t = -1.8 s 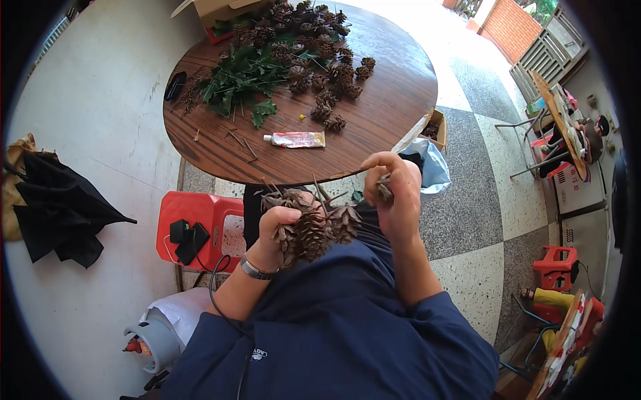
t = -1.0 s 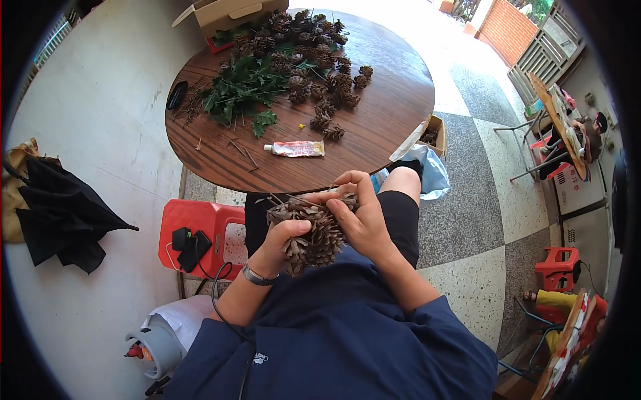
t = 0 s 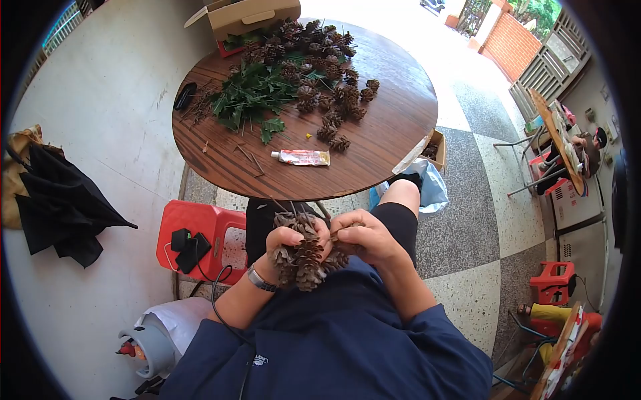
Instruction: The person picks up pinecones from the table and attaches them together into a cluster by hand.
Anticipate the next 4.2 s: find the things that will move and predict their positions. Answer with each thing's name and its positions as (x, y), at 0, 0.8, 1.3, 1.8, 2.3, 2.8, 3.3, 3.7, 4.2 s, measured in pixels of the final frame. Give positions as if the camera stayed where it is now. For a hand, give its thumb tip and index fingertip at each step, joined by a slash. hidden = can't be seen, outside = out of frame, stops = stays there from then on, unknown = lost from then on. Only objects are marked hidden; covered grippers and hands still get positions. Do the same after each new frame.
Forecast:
bunch of pinecones: (304, 254) (287, 206) (283, 200) (267, 211) (298, 226) (302, 228) (298, 250) (303, 239) (305, 236)
brown pinecone: (347, 245) (328, 88) hidden hidden hidden hidden hidden hidden hidden
brown pinecone: hidden hidden (304, 234) (357, 205) (332, 212) (323, 212) (336, 236) (366, 214) (342, 223)
left hand: (295, 236)/(318, 243) (269, 179)/(288, 179) (257, 175)/(280, 171) (248, 190)/(272, 188) (284, 210)/(296, 200) (302, 211)/(312, 207) (294, 223)/(310, 235) (297, 206)/(307, 220) (296, 210)/(313, 213)
right hand: (341, 233)/(343, 246) (313, 87)/(330, 76) (293, 236)/(306, 213) (340, 201)/(342, 200) (320, 210)/(324, 206) (328, 211)/(332, 201) (326, 228)/(325, 245) (367, 190)/(360, 204) (322, 223)/(323, 220)

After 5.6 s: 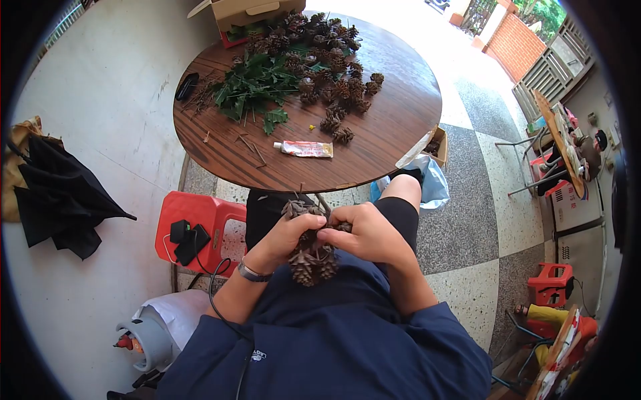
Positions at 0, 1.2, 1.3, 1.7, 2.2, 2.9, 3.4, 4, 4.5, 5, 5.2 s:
bunch of pinecones: (309, 248) (309, 240) (311, 237) (308, 249) (296, 216) (290, 207) (302, 215) (299, 216) (319, 225) (317, 229) (313, 230)
brown pinecone: (343, 229) (353, 203) (351, 204) (343, 224) (347, 93) (288, 123) stops
brown pinecone: hidden hidden hidden hidden hidden (328, 205) (321, 212) (347, 208) (351, 200) (341, 202) (342, 206)
left hand: (319, 217)/(326, 227) (312, 219)/(330, 186) (316, 218)/(329, 196) (309, 224)/(324, 231) (282, 180)/(296, 197) (277, 177)/(292, 184) (307, 197)/(312, 193) (301, 198)/(311, 199) (333, 218)/(338, 208) (335, 226)/(338, 216) (328, 226)/(331, 214)
right hand: (325, 234)/(335, 232) (337, 189)/(338, 198) (335, 192)/(337, 200) (329, 210)/(332, 225) (334, 82)/(341, 89) (311, 213)/(317, 189) (315, 215)/(319, 196) (337, 194)/(337, 192) (349, 182)/(343, 181) (333, 189)/(329, 191) (325, 205)/(333, 201)

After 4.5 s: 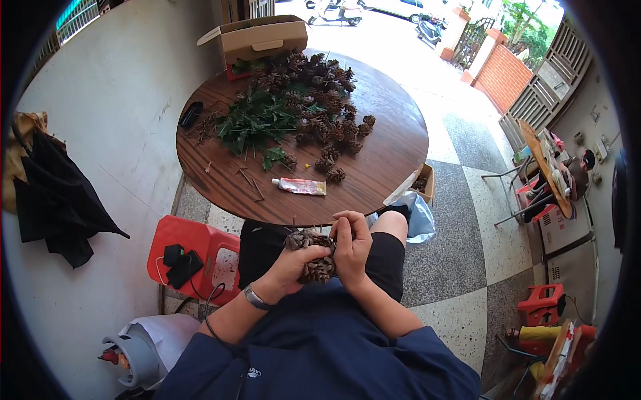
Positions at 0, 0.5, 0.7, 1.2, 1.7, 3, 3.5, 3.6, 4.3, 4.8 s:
bunch of pinecones: (312, 256) (311, 259) (306, 260) (300, 277) (279, 235) (294, 259) (290, 242) (289, 241) (300, 258) (307, 262)
brown pinecone: (343, 234) (334, 236) (334, 240) (338, 263) (318, 122) hidden hidden hidden hidden hidden
brown pinecone: hidden hidden hidden hidden hidden (328, 253) (342, 122) (328, 106) hidden hidden
left hand: (326, 250)/(330, 242) (328, 257)/(330, 248) (320, 258)/(323, 247) (308, 289)/(317, 280) (284, 218)/(286, 214) (306, 263)/(312, 254) (291, 230)/(298, 224) (291, 227)/(298, 221) (321, 259)/(317, 256) (318, 267)/(329, 250)
right hand: (341, 218)/(335, 217) (326, 224)/(322, 226) (319, 238)/(326, 235) (329, 240)/(323, 260) (305, 115)/(315, 117) (324, 231)/(326, 249) (330, 112)/(336, 115) (317, 103)/(327, 98) (309, 239)/(305, 231) (332, 224)/(328, 220)

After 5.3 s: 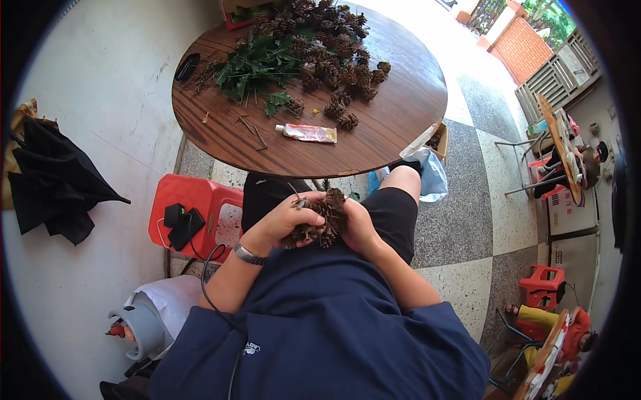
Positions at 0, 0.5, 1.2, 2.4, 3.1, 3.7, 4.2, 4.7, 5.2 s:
bunch of pinecones: (314, 220) (317, 233) (311, 220) (311, 258) (312, 229) (307, 217) (291, 215) (316, 216) (314, 216)
brown pinecone: (337, 205) (343, 229) (364, 183) (353, 224) (338, 52) hidden hidden hidden hidden
brown pinecone: hidden hidden hidden hidden (300, 272) (303, 260) (361, 195) (353, 217) (349, 213)
left hand: (319, 218)/(335, 203) (315, 226)/(323, 232) (313, 210)/(321, 219) (316, 245)/(304, 255) (317, 208)/(324, 219) (313, 191)/(321, 202) (310, 210)/(306, 205) (336, 216)/(325, 209) (330, 210)/(327, 210)
right hand: (336, 203)/(320, 198) (333, 210)/(321, 222) (367, 164)/(361, 167) (359, 204)/(366, 218) (322, 55)/(346, 39) (311, 266)/(301, 253) (360, 199)/(358, 187) (349, 217)/(346, 207) (332, 212)/(344, 211)

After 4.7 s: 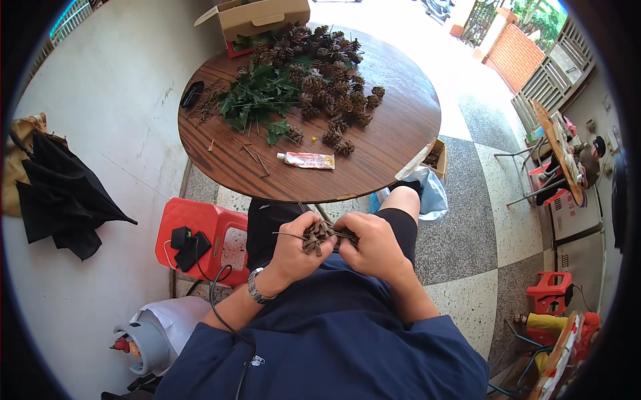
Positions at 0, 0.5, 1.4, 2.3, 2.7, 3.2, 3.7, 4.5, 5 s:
bunch of pinecones: (316, 238) (314, 238) (285, 232) (283, 228) (293, 235) (297, 236) (305, 234) (292, 237) (310, 233)
brown pinecone: (350, 238) (346, 234) (361, 124) hidden hidden hidden hidden hidden hidden
brown pinecone: (314, 216) (314, 216) (314, 216) (318, 225) (327, 241) (332, 230) (336, 230) (347, 221) (342, 225)
left hand: (334, 238)/(324, 231) (329, 232)/(326, 232) (284, 203)/(289, 224) (271, 197)/(290, 219) (289, 210)/(293, 232) (295, 206)/(303, 220) (319, 225)/(322, 231) (293, 222)/(308, 228) (327, 229)/(328, 234)
right hand: (346, 239)/(343, 229) (330, 234)/(342, 233) (368, 105)/(359, 123) (310, 229)/(312, 218) (322, 219)/(322, 233) (317, 223)/(328, 227) (323, 225)/(337, 228) (353, 198)/(351, 223) (338, 208)/(342, 218)

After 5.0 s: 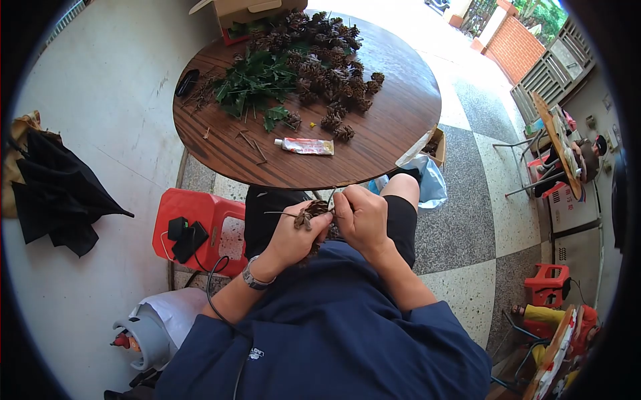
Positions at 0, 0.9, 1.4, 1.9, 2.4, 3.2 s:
bunch of pinecones: (309, 220) (287, 216) (289, 235) (266, 217) (305, 218) (308, 219)
brown pinecone: (343, 212) (325, 210) (344, 227) (334, 208) (339, 210) (338, 222)
left hand: (327, 216)/(329, 222) (282, 189)/(295, 201) (293, 225)/(290, 240) (257, 188)/(268, 201) (322, 217)/(323, 213) (326, 220)/(324, 222)
right hand: (338, 195)/(343, 205) (330, 203)/(325, 191) (342, 207)/(340, 232) (338, 193)/(336, 212) (333, 198)/(335, 219) (331, 211)/(338, 223)

